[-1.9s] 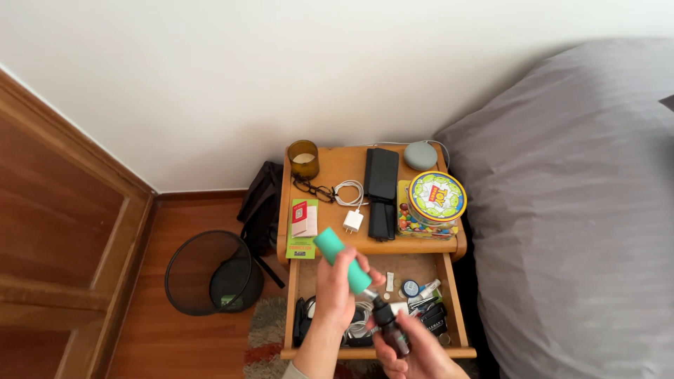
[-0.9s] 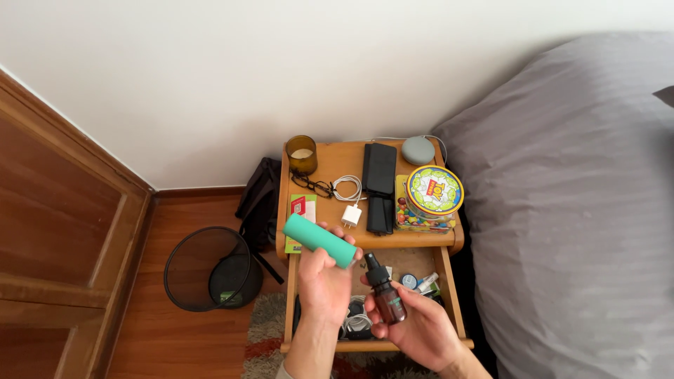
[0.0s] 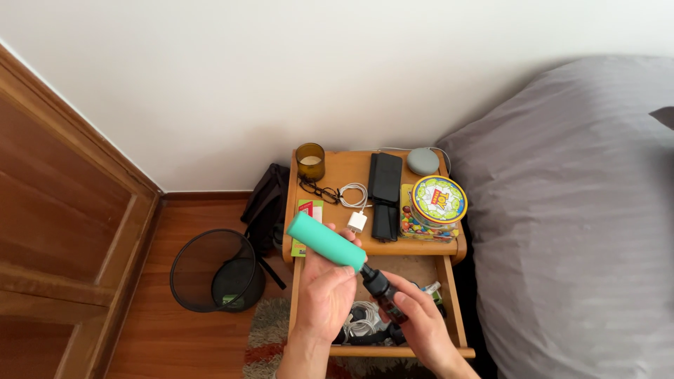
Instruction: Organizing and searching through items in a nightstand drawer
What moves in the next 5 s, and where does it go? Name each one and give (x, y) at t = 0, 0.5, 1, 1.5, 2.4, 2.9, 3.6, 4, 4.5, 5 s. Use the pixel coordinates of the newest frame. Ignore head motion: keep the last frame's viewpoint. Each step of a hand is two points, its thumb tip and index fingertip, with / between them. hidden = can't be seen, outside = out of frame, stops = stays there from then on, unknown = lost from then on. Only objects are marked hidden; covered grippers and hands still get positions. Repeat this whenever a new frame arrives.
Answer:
teal cylindrical tube: (326, 241) (348, 256) (347, 254) (366, 257) (345, 265) (297, 270) (219, 283) (225, 285) (234, 289) (234, 289)
dark brown spray bottle: (385, 295) (381, 307) (392, 313) (383, 314) (377, 298) (319, 305) (222, 300) hidden hidden hidden
left hand: (350, 268)/(334, 226) (369, 280)/(357, 243) (365, 276)/(354, 241) (382, 280)/(375, 257) (346, 261)/(325, 236) (300, 280)/(287, 260) (207, 293)/(216, 292) (238, 312)/(238, 304) (352, 319)/(350, 304) (388, 316)/(400, 300)
right hand: (401, 295)/(379, 277) (389, 290)/(364, 280) (396, 279)/(386, 308) (394, 282)/(370, 265) (377, 295)/(362, 278) (325, 289)/(310, 290) (291, 321)/(286, 322) (325, 322)/(320, 321) (402, 330)/(398, 325) (447, 339)/(446, 332)

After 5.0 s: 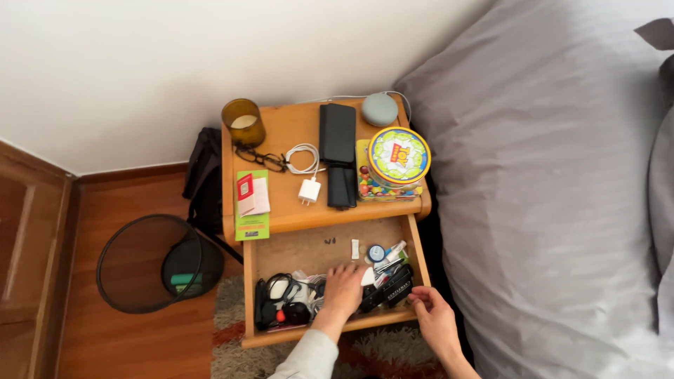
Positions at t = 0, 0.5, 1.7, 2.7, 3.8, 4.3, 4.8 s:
small round blue tin: (375, 253) hidden (289, 225) (297, 205) stops
small white tube: (395, 251) (395, 251) (395, 251) (404, 245) (284, 191) stops
slim black remote control: (377, 295) (377, 295) (377, 295) (377, 295) (377, 295) (389, 296) (401, 297)
left hand: (356, 285)/(366, 267) (381, 267)/(392, 245) (291, 231)/(282, 233) (402, 252)/(398, 244) (339, 243)/(341, 232) (395, 299)/(391, 280) (388, 303)/(382, 298)
right hand: (416, 298)/(415, 291) (419, 295)/(417, 287) (389, 290)/(384, 282) (424, 310)/(420, 302) (420, 299)/(417, 292) (427, 294)/(424, 281) (405, 308)/(399, 268)

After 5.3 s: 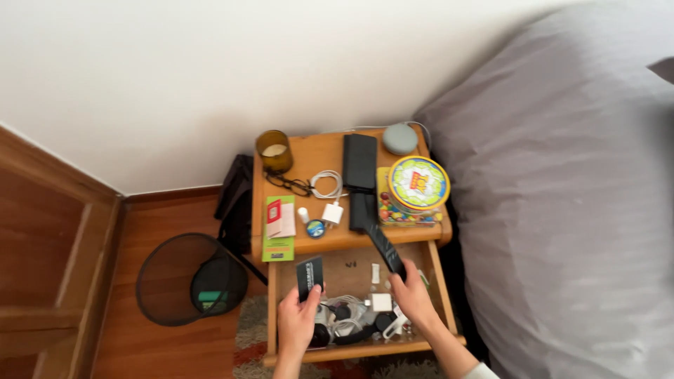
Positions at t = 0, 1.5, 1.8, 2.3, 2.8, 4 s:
black business card with white QR-code back: (310, 278) (389, 286) (364, 294) (316, 301) (225, 304) (212, 274)
slim black remote control: (385, 249) (329, 174) stops
left hand: (317, 290)/(320, 286) (327, 300)/(320, 291) (347, 301)/(345, 293) (296, 308)/(287, 283) (198, 318)/(198, 309) (296, 304)/(294, 300)
right hand: (389, 278)/(394, 266) (391, 292)/(388, 281) (369, 301)/(365, 301) (319, 299)/(309, 291) (284, 309)/(281, 301) (377, 312)/(373, 308)

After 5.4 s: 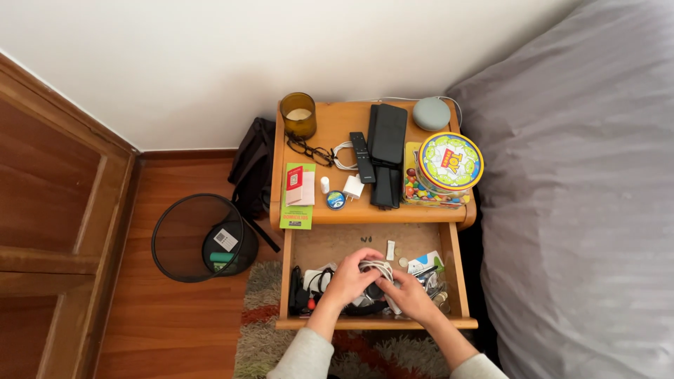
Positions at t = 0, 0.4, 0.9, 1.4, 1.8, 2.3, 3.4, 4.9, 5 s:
white charger with coiled cable: (377, 273) (399, 252) (364, 149) (352, 145) (350, 154) stops
black cable with round charging puck: (320, 281) (320, 281) (319, 280) (299, 279) (317, 271) (361, 254) (348, 142) (334, 149) (334, 149)
coiled white cable: hidden hidden hidden hidden hidden hidden hidden (378, 192) (364, 149)
left hand: (379, 271)/(380, 258) (365, 293)/(359, 273) (352, 299)/(361, 284) (297, 283)/(303, 276) (285, 259)/(291, 250) (356, 270)/(362, 261) (323, 306)/(321, 285) (322, 298)/(318, 278) (324, 299)/(321, 281)
right hand: (379, 283)/(376, 278) (402, 254)/(398, 259) (365, 145)/(377, 150) (354, 148)/(375, 139) (341, 270)/(341, 258) (377, 259)/(361, 264) (358, 140)/(371, 136) (388, 174)/(383, 170) (384, 141)/(380, 136)

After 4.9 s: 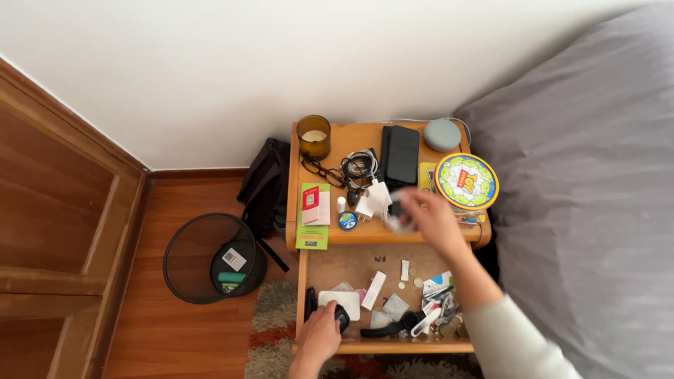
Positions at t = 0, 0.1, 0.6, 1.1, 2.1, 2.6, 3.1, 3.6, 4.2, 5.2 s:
coiled white cable: (396, 217) (381, 175) (364, 168) stops
black wristwatch: (409, 321) (409, 321) (409, 321) (409, 321) (423, 310) (409, 166) (407, 180) (418, 180) stops
black earbud case with clip: (340, 318) (342, 318) (339, 313) (348, 303) (340, 305) (336, 306) (339, 310) (384, 311) (487, 188) (489, 181)
white Zeiss anti-fog kit box: (374, 290) (374, 290) (374, 290) (374, 290) (374, 290) (374, 290) (374, 290) (374, 290) (374, 290) (422, 269)
left hand: (337, 322)/(332, 301) (339, 323)/(335, 304) (337, 318)/(333, 298) (346, 307)/(343, 288) (386, 301)/(383, 274) (338, 321)/(333, 289) (338, 330)/(336, 290) (390, 328)/(380, 286) (377, 326)/(370, 284) (423, 288)/(423, 265)
right hand: (405, 200)/(399, 195) (401, 168)/(397, 163) (383, 165)/(390, 154) (410, 309)/(409, 295) (419, 315)/(412, 305) (407, 167)/(411, 152) (398, 201)/(401, 177) (394, 306)/(389, 289) (483, 183)/(491, 173) (440, 296)/(440, 274)

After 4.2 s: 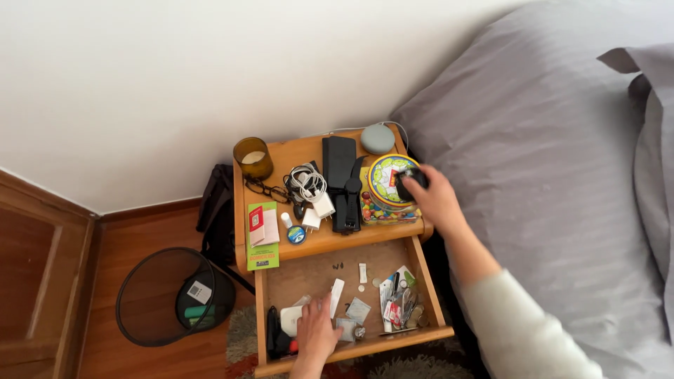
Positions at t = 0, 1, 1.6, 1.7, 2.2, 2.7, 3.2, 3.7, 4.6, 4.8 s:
white Zeiss anti-fog kit box: (335, 296) (369, 267) (386, 187) stops
small red and white card: (393, 313) (393, 313) (393, 313) (393, 313) (393, 313) (379, 313) (365, 320) (351, 308) (326, 287) (351, 292)
small clear plastic wrapper: hidden hidden hidden hidden hidden hidden hidden hidden (362, 288) (364, 303)
left hand: (341, 330)/(329, 290) (369, 284)/(368, 263) (355, 279)/(353, 263) (350, 284)/(348, 270) (398, 313)/(387, 292) (375, 300)/(372, 299) (358, 305)/(357, 302) (345, 309)/(343, 293) (325, 289)/(324, 283) (349, 294)/(346, 286)
right hand: (406, 180)/(413, 170) (384, 288)/(383, 268) (406, 190)/(405, 188) (406, 186)/(406, 184) (432, 280)/(432, 272) (412, 301)/(411, 287) (376, 316)/(378, 316) (413, 299)/(411, 294) (376, 288)/(374, 285) (369, 293)/(360, 289)

